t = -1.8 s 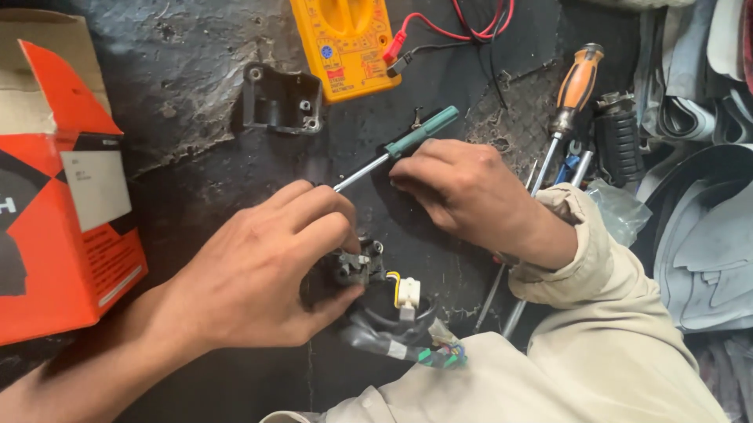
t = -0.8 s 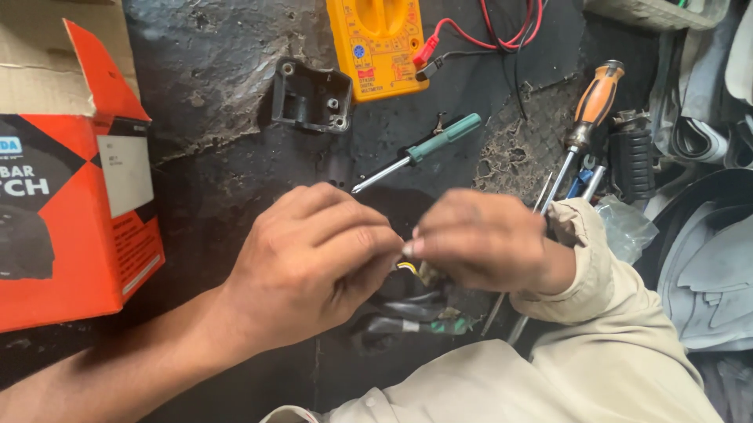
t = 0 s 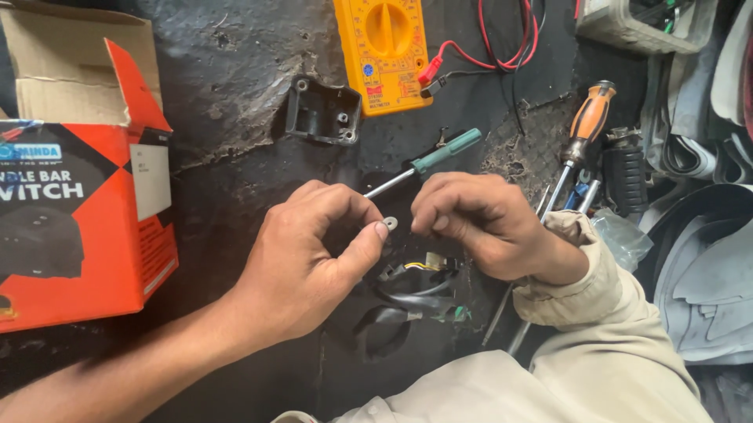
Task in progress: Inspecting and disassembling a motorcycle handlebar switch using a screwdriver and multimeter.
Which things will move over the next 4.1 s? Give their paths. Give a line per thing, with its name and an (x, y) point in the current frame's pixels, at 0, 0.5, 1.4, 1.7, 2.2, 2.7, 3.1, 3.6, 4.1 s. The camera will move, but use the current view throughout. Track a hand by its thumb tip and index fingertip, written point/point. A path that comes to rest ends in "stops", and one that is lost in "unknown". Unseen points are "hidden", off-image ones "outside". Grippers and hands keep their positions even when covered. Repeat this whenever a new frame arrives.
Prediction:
black handlebar switch assembly with wiring: (384, 274) (384, 274) (384, 274) (376, 265) (381, 270) (401, 256) (400, 263) (406, 289) (407, 293)
green-handled screwdriver: (420, 166) (420, 166) (420, 166) (420, 166) (408, 189) (410, 197) (422, 197) (441, 190) (447, 184)
small round metal washer: (389, 223) (396, 221) (401, 234) (428, 158) (414, 139) (424, 132) (427, 156) stops
left hand: (380, 234)/(373, 230) (383, 230)/(375, 222) (388, 239)/(387, 227) (398, 256)/(366, 220) (401, 283)/(369, 252) (405, 275)/(390, 228) (398, 292)/(384, 216) (402, 327)/(388, 269) (399, 330)/(379, 278)
right hand: (432, 222)/(425, 227) (423, 232)/(415, 220) (407, 234)/(406, 217) (420, 163)/(425, 153) (413, 174)/(406, 150) (413, 185)/(409, 154) (418, 188)/(414, 158) (431, 158)/(436, 137) (363, 208)/(375, 157)

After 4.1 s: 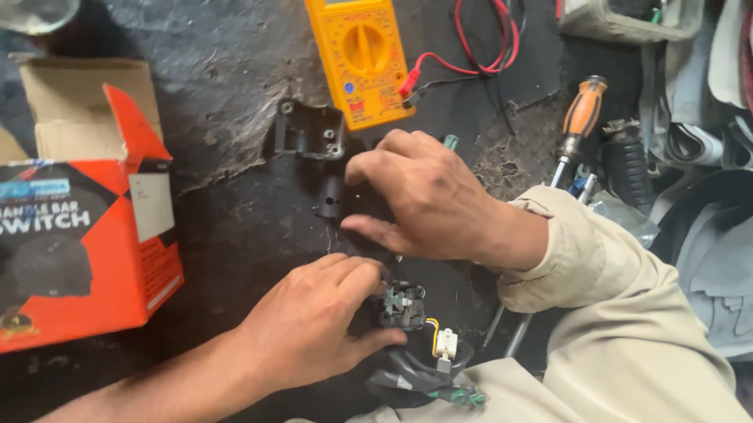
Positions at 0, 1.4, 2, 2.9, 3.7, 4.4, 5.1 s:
black handlebar switch assembly with wiring: (402, 305) (402, 303) (401, 303) (406, 304) (405, 308) (407, 308) (394, 285)
green-handled screwdriver: (429, 192) (429, 192) (429, 192) (434, 194) (431, 192) (426, 209) (426, 209)
curved black plate with holes: (331, 197) (409, 145) (387, 161) (387, 161) (387, 161) (404, 155) (394, 171)
left hand: (397, 342)/(372, 293) (397, 340)/(371, 288) (397, 339)/(370, 291) (402, 341)/(378, 289) (401, 344)/(377, 292) (401, 344)/(381, 291) (382, 318)/(363, 268)
right hand: (350, 227)/(354, 178) (432, 145)/(434, 132) (437, 152)/(431, 130) (452, 149)/(447, 113) (436, 159)/(441, 146) (422, 181)/(414, 130) (419, 269)/(413, 249)

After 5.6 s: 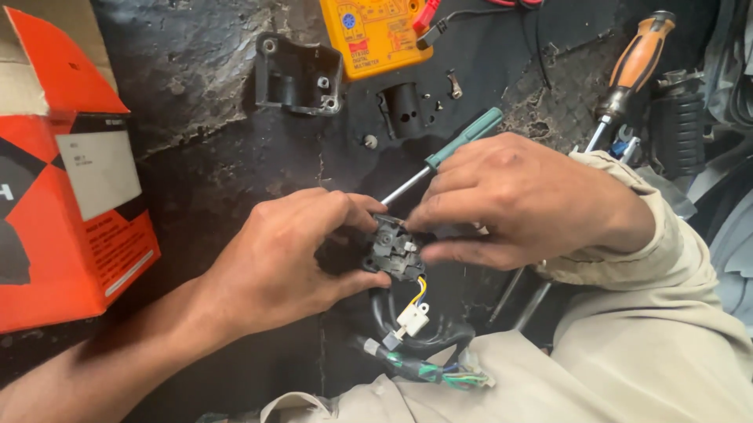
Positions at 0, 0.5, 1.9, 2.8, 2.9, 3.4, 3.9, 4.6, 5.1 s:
black handlebar switch assembly with wiring: (395, 250) (392, 232) (418, 245) (419, 252) (420, 255) (426, 267) (428, 259) (428, 256) (425, 252)
flat metal switch lever with black tip: hidden (380, 226) (404, 235) (399, 236) (398, 235) (393, 234) (354, 195) (340, 178) (330, 157)
left hand: (383, 287)/(364, 229) (387, 265)/(357, 217) (375, 247)/(377, 223) (364, 247)/(366, 220) (361, 245)/(362, 217) (352, 236)/(362, 210) (329, 202)/(329, 171) (317, 190)/(313, 161) (306, 176)/(294, 151)
right hand: (432, 264)/(415, 226) (430, 277)/(412, 190) (428, 278)/(433, 216) (428, 277)/(426, 215) (430, 279)/(426, 215) (450, 293)/(427, 223) (445, 287)/(435, 220) (443, 282)/(433, 218) (443, 280)/(432, 217)

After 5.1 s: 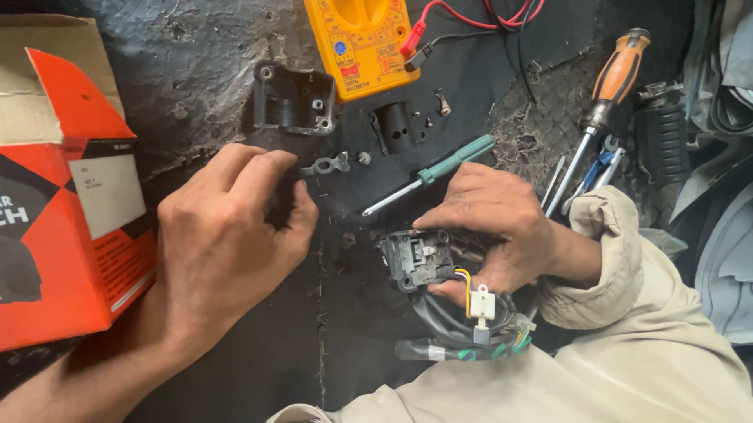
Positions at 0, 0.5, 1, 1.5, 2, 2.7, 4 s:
black handlebar switch assembly with wiring: (418, 258) (409, 252) (402, 260) (396, 256) (391, 246) stops
green-handled screwdriver: (427, 175) (427, 175) (427, 175) (431, 171) (515, 243) (472, 294) (443, 307)
left hand: (299, 185)/(287, 160) (347, 241)/(338, 196) (376, 294)/(381, 227) (375, 294)/(371, 230) (370, 281)/(368, 228) (367, 280)/(365, 228) (370, 289)/(365, 242)
right hand: (435, 286)/(424, 224) (421, 276)/(420, 215) (419, 292)/(412, 224) (452, 181)/(446, 153) (555, 247)/(532, 216) (532, 325)/(488, 291) (478, 360)/(435, 303)

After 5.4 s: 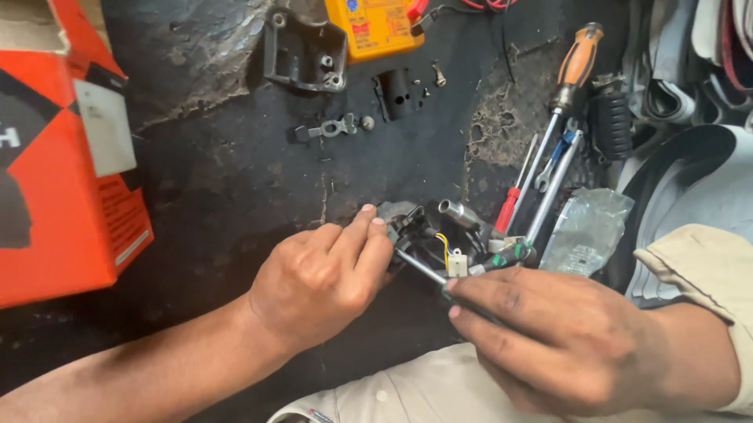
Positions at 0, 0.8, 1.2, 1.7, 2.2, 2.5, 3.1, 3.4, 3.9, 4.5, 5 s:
black handlebar switch assembly with wiring: (401, 230) (401, 239) (400, 240) (396, 244) (395, 244) (397, 243) (398, 241) (396, 239) stops
green-handled screwdriver: (452, 288) (458, 307) (467, 312) (465, 319) (464, 319) (467, 319) (462, 305) (470, 299) (469, 302) (462, 311) (461, 300)
left hand: (374, 257)/(373, 225) (378, 269)/(378, 226) (372, 272)/(379, 227) (373, 274)/(376, 233) (373, 274)/(372, 232) (374, 275)/(373, 233) (372, 272)/(372, 230) (368, 270)/(371, 227) (367, 274)/(371, 228) (361, 279)/(371, 228) (367, 275)/(369, 227)
right hand: (487, 338)/(463, 303) (487, 366)/(477, 319) (510, 394)/(479, 333) (495, 378)/(481, 329) (479, 384)/(458, 366) (496, 399)/(483, 368) (489, 351)/(470, 333) (506, 375)/(491, 337) (499, 357)/(494, 343) (497, 396)/(476, 342) (506, 379)/(467, 332)

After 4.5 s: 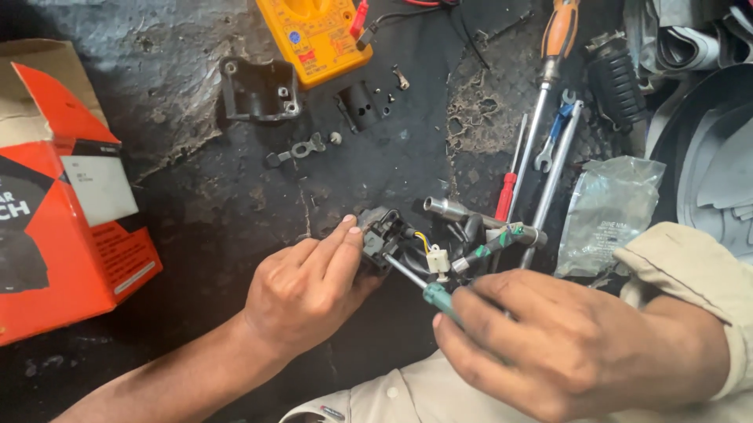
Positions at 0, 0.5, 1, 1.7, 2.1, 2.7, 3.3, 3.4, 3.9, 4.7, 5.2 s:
green-handled screwdriver: (435, 294) (435, 283) (445, 273) (434, 286) (431, 263) (432, 285) (431, 284) (430, 286) (426, 290) (472, 157) (450, 161)
left hand: (359, 277)/(353, 229) (363, 273)/(352, 229) (363, 270)/(352, 228) (359, 272)/(351, 228) (359, 275)/(350, 230) (356, 263)/(348, 228) (351, 256)/(345, 228) (355, 255)/(347, 227) (352, 256)/(346, 225) (354, 267)/(345, 219) (360, 264)/(349, 219)
right hand: (479, 371)/(448, 321) (491, 355)/(440, 314) (513, 317)/(464, 285) (497, 350)/(447, 320) (504, 308)/(466, 272) (447, 303)/(468, 299) (466, 346)/(484, 288) (471, 331)/(468, 301) (463, 341)/(432, 333) (489, 172)/(495, 150) (435, 270)/(421, 254)

